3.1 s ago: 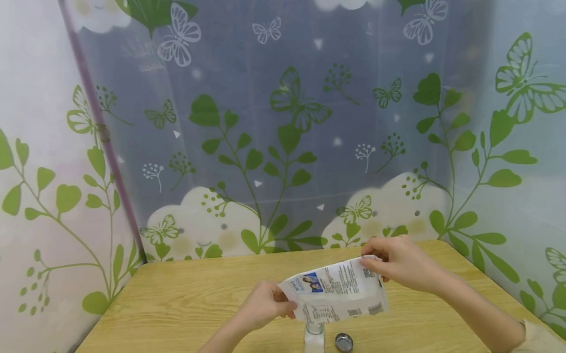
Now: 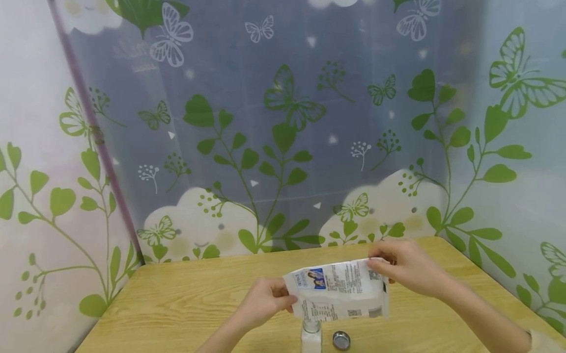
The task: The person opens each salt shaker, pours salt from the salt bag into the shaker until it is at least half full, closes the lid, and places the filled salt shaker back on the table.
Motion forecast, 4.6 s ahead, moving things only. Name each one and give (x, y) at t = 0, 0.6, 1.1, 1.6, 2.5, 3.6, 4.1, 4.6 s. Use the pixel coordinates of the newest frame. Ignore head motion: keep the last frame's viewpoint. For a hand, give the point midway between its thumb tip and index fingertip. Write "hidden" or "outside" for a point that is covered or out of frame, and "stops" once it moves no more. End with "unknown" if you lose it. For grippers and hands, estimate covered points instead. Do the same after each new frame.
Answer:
white plastic salt bag: (339, 290) (340, 291) (341, 291) (343, 293) (347, 296) (353, 303) (355, 305) (357, 307)
left hand: (299, 293) (297, 294) (298, 293) (300, 291) (303, 288) (309, 282) (313, 280) (315, 279)
right hand: (362, 259) (366, 262) (368, 262) (371, 264) (379, 271) (386, 283) (388, 289) (389, 295)

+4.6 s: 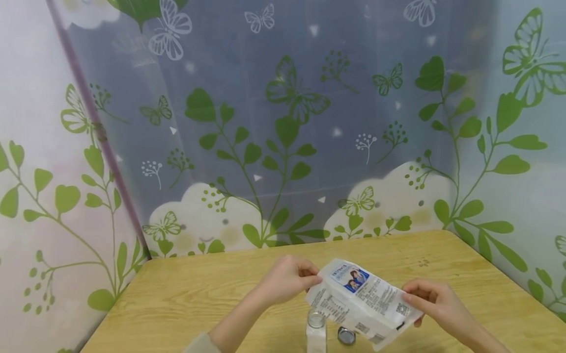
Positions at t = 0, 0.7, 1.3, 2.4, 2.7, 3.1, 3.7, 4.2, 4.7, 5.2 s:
white plastic salt bag: (362, 303) (366, 306) (368, 309) (370, 312) (369, 309) (360, 297) (353, 287) (344, 275) (317, 261) (289, 252)
left hand: (319, 275) (327, 274) (331, 272) (347, 267) (348, 263) (343, 256) (336, 246) (327, 234) (301, 222) (269, 215)
right hand: (395, 291) (398, 300) (398, 310) (397, 323) (396, 321) (385, 311) (373, 300) (364, 291) (342, 277) (316, 266)

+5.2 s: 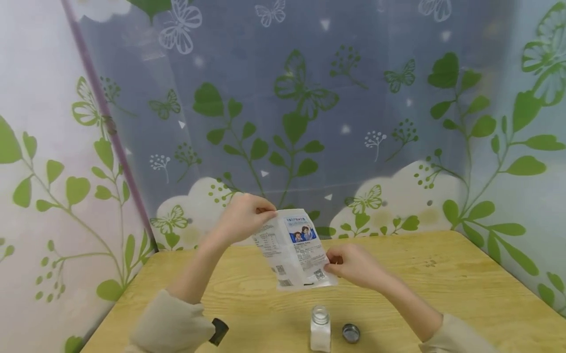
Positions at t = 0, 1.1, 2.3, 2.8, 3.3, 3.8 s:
white plastic salt bag: (296, 249) (191, 248) (174, 278) (177, 280) stops
left hand: (277, 212) (181, 211) (171, 243) (179, 247) (179, 256) (173, 254)
right hand: (323, 264) (237, 258) (210, 286) (210, 286) (213, 292) (204, 286)

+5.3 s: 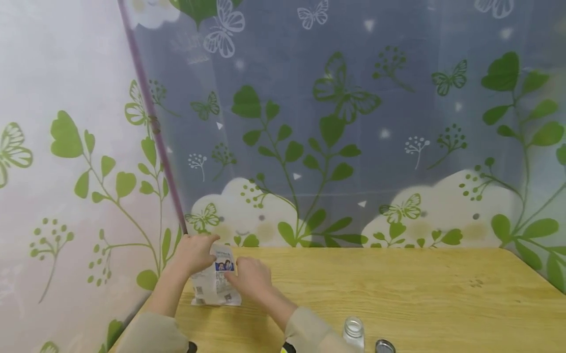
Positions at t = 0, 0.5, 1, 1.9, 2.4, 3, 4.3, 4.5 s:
round metal shaker lid: (385, 347) (385, 347) (385, 347) (385, 347) (385, 347) (385, 348) (383, 330) (379, 330)
left hand: (220, 243) (229, 239) (269, 247) (324, 292) (342, 314) (351, 331) (353, 334) (353, 335)
right hand: (235, 269) (245, 266) (293, 262) (361, 295) (372, 326) (373, 339) (375, 323) (372, 320)

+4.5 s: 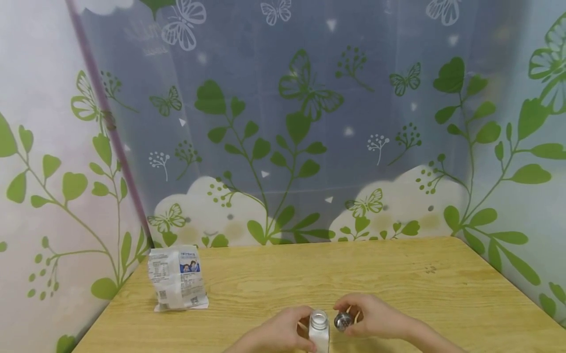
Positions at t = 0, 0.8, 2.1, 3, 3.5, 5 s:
round metal shaker lid: (342, 321) (332, 312) (323, 314) stops
right hand: (336, 312) (325, 300) (317, 306) stops

